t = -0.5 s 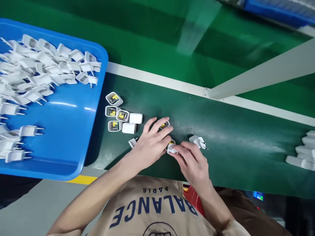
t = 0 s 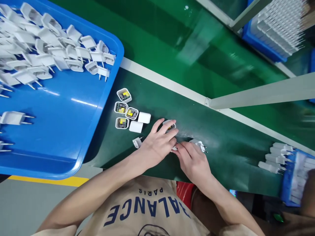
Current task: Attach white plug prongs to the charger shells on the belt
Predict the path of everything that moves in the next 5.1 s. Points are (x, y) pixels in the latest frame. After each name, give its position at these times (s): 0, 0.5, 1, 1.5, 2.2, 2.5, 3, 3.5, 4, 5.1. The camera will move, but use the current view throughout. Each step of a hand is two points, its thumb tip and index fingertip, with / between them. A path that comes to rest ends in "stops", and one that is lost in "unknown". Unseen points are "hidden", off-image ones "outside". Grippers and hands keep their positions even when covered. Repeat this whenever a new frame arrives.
white plug prong cap: (175, 149) (186, 150) (177, 147) (174, 148) (173, 152) (175, 153) (203, 148) (207, 146) hidden hidden
white charger shell with circuit board: (176, 146) (174, 146) (174, 145) (173, 148) (171, 152) (171, 153) (196, 145) (199, 144) hidden hidden
white plug prong cap: (137, 142) (137, 142) (137, 142) (137, 142) (137, 142) (137, 142) (144, 148) (151, 154) (191, 146) (176, 134)
left hand: (171, 142)/(170, 144) (171, 143)/(171, 144) (171, 143)/(172, 143) (171, 143)/(171, 144) (170, 149)/(172, 142) (169, 150)/(170, 144) (148, 155)/(152, 144) (145, 166)/(150, 165) (166, 127)/(172, 124) (172, 135)/(172, 132)
right hand: (176, 148)/(173, 147) (186, 150)/(187, 144) (176, 149)/(176, 146) (175, 147)/(174, 148) (172, 151)/(174, 148) (171, 152)/(170, 151) (192, 148)/(199, 138) (160, 169)/(159, 151) (199, 152)/(193, 143) (179, 133)/(177, 132)

